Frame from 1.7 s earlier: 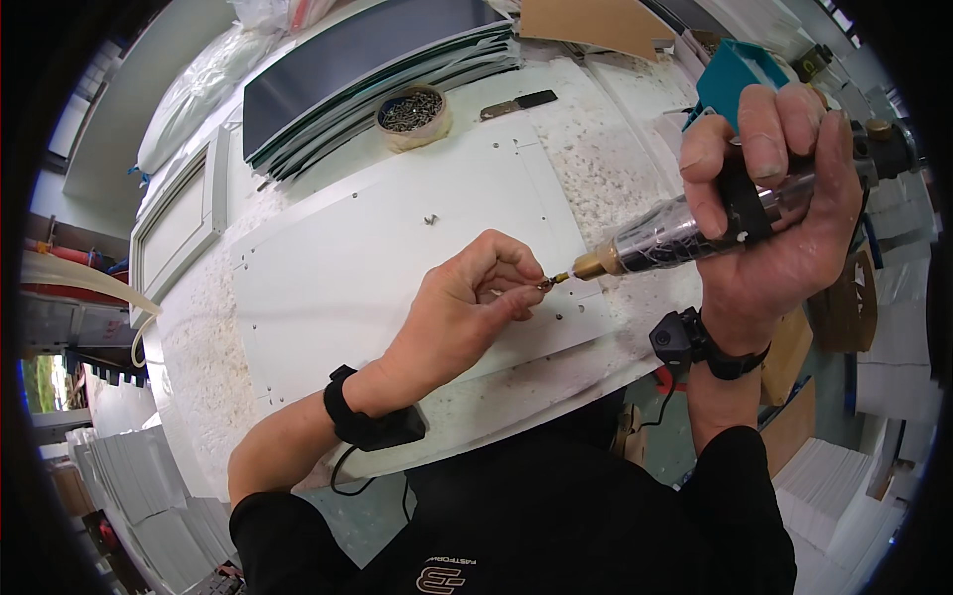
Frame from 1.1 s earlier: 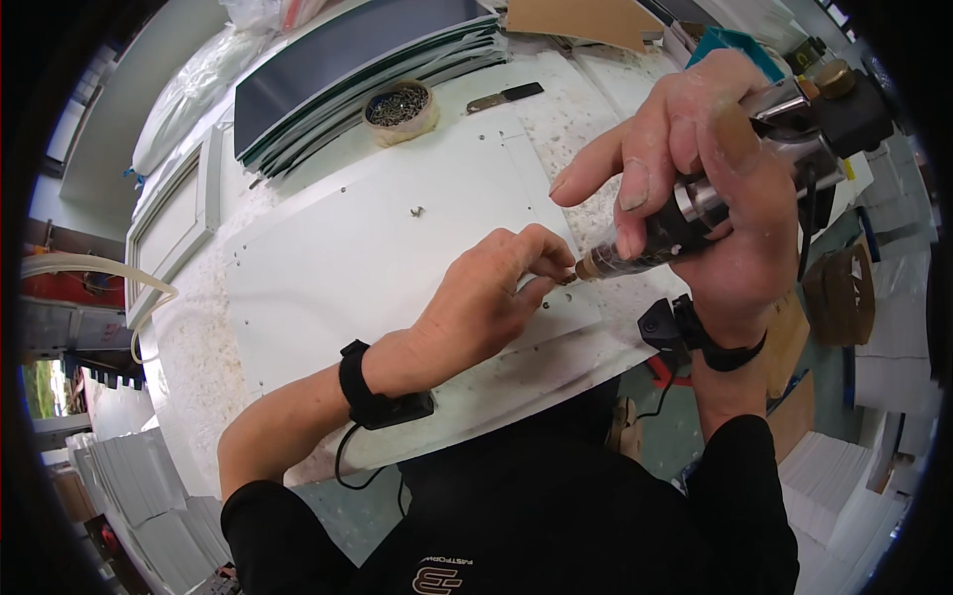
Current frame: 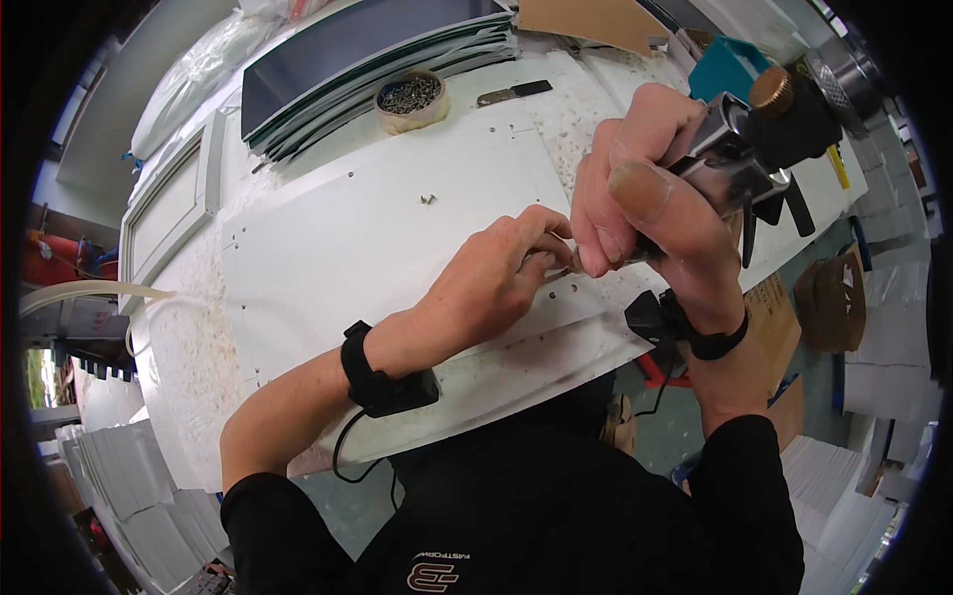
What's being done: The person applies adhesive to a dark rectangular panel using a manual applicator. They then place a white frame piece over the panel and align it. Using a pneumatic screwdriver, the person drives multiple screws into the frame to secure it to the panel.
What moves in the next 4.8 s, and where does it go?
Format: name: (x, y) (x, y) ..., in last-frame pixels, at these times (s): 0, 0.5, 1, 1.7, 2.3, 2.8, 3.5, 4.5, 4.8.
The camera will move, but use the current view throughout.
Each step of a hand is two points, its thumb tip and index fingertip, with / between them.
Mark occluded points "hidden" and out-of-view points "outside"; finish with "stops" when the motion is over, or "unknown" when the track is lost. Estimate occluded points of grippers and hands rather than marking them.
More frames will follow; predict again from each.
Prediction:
pneumatic screwdriver: (715, 171) (735, 193) (721, 165) (708, 143) (699, 137) (667, 87) (612, 74) (639, 118) (657, 107)
small metal screw: hidden hidden hidden (521, 224) (521, 225) (536, 201) stops
left hand: (549, 260)/(561, 238) (447, 222)/(444, 204) (429, 199)/(422, 193) (506, 227)/(504, 213) (513, 224)/(510, 210) (523, 215)/(527, 192) (513, 211)/(518, 183) (435, 219)/(433, 209) (427, 223)/(419, 218)
right hand: (603, 163)/(633, 184) (780, 129)/(736, 143) (780, 101)/(739, 120) (803, 75)/(756, 74) (790, 66)/(745, 66) (666, 9)/(621, 55) (542, 21)/(551, 67) (689, 27)/(652, 72) (700, 29)/(657, 74)

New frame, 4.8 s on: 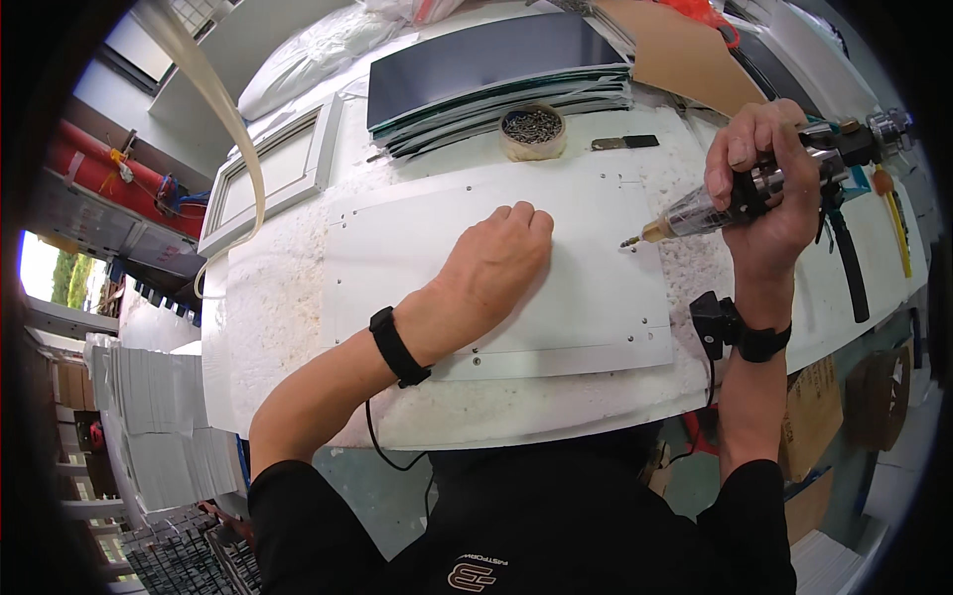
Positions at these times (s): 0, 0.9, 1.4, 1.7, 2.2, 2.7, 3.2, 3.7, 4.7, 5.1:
pneumatic screwdriver: (752, 189) (758, 188) (761, 190) (741, 144) (687, 93) (668, 91) (655, 83) (274, 214) (261, 310) hidden
white framed panel: (491, 272) (491, 272) (491, 272) (491, 272) (491, 272) (491, 272) (491, 272) (493, 268) (467, 272) (500, 249)
small metal screw: (560, 238) (594, 248) (596, 249) (605, 221) (623, 184) (622, 187) (612, 191) hidden hidden hidden
left hand: (533, 246)/(527, 240) (583, 248)/(578, 239) (585, 248)/(582, 239) (594, 226)/(594, 216) (606, 193)/(613, 176) (599, 190)/(608, 173) (590, 222)/(596, 200) (455, 404)/(451, 357) (359, 378)/(349, 339) (374, 360)/(368, 314)
right hand: (794, 124)/(756, 158) (835, 131)/(800, 140) (836, 136)/(802, 149) (785, 74)/(758, 95) (660, 15)/(647, 66) (633, 35)/(642, 88) (613, 52)/(626, 81) (277, 264)/(274, 230) (447, 262)/(433, 227) (626, 288)/(655, 263)

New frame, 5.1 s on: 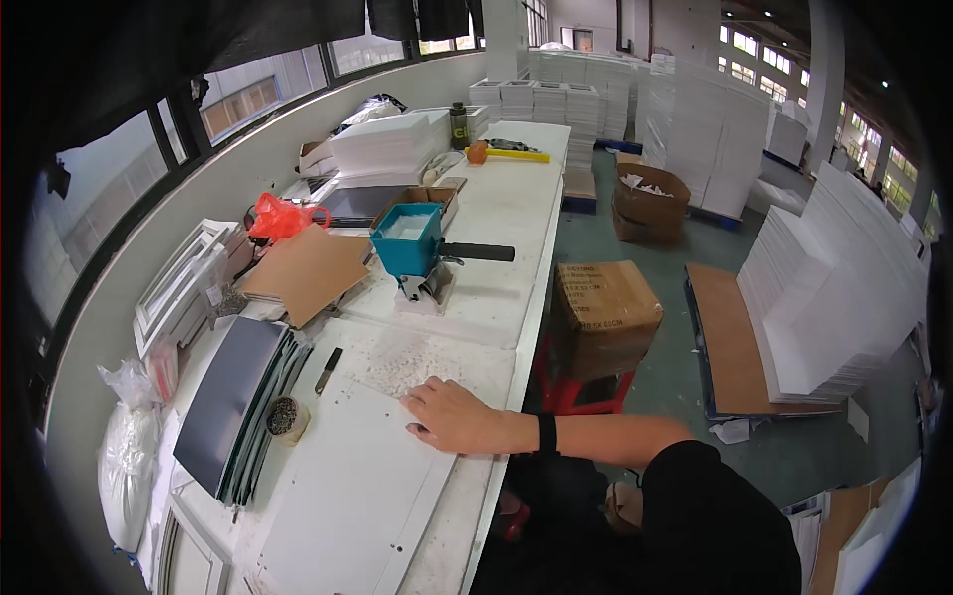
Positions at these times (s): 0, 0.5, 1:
white framed panel: (354, 498) (403, 495) (512, 458)
left hand: outside outside (393, 573)/(362, 546)
right hand: (415, 432)/(410, 404) (474, 451)/(466, 416) (611, 429)/(604, 427)

